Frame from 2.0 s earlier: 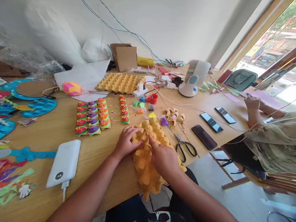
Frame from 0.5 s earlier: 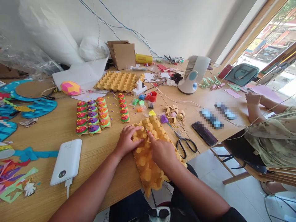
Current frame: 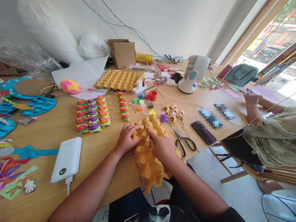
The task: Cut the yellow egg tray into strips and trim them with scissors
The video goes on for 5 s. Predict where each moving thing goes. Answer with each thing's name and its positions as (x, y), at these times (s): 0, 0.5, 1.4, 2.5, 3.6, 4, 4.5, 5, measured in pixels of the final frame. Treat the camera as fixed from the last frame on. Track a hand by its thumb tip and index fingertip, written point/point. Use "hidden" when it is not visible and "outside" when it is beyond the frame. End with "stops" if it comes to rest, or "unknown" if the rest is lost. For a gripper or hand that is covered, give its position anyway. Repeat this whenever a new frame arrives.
right hand: (152, 140)/(150, 131) (153, 140)/(150, 129) (158, 146)/(151, 133) (156, 146)/(151, 133) (157, 147)/(151, 132) (157, 146)/(151, 132) (158, 148)/(151, 133) (160, 152)/(152, 137)

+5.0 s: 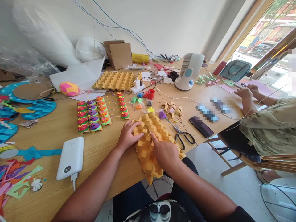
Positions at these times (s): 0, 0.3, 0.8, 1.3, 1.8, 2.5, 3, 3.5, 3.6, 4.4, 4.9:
right hand: (160, 147)/(152, 133) (162, 147)/(154, 133) (161, 149)/(156, 137) (162, 151)/(155, 138) (161, 150)/(155, 137) (163, 150)/(154, 135) (164, 152)/(154, 138) (164, 152)/(155, 139) (163, 152)/(155, 138) stops

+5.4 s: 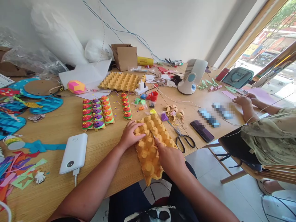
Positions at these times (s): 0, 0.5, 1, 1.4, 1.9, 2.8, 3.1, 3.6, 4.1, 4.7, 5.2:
red craft knife: (155, 140) (155, 140) (157, 148) stops
right hand: (163, 151)/(156, 138) (162, 151)/(155, 138) (163, 143)/(167, 134) (196, 129)/(201, 125) (192, 128)/(197, 121) (192, 128)/(197, 119) stops

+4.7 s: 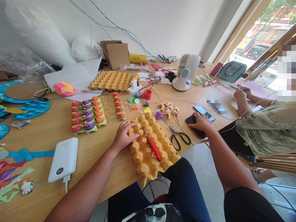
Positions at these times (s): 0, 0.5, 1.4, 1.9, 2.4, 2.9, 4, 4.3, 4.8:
red craft knife: (153, 147) (153, 147) (153, 147) (153, 147) (153, 147) (153, 147) (152, 146) (150, 139) (152, 141)
right hand: (188, 124)/(193, 115) (187, 125)/(193, 115) (188, 124)/(192, 116) (188, 124)/(192, 116) (188, 125)/(192, 116) (188, 124)/(193, 117) (154, 153)/(151, 141) (153, 149)/(151, 139) (159, 152)/(153, 140)

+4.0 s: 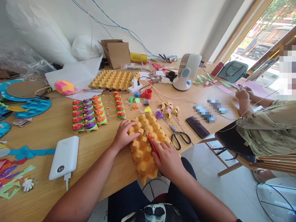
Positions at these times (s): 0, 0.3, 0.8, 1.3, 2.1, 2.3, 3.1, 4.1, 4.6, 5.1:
red craft knife: (153, 145) (151, 138) (152, 140) (152, 141) (150, 139) (150, 139) (150, 140) (149, 138) (150, 141) (150, 142)

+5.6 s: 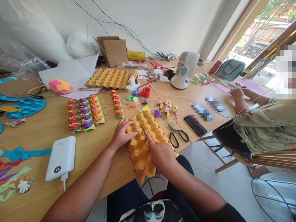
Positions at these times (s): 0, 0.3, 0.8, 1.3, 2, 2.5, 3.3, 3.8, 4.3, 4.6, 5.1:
red craft knife: (148, 137) (149, 141) (149, 139) (147, 137) (149, 138) (151, 142) (153, 145) (151, 140) (151, 142) stops
right hand: (157, 150)/(148, 136) (159, 155)/(150, 140) (157, 152)/(149, 138) (156, 151)/(148, 136) (159, 153)/(150, 138) (162, 156)/(151, 142) (158, 153)/(153, 140) (158, 154)/(152, 140) (160, 155)/(151, 140) (161, 156)/(151, 141) (162, 157)/(152, 142)

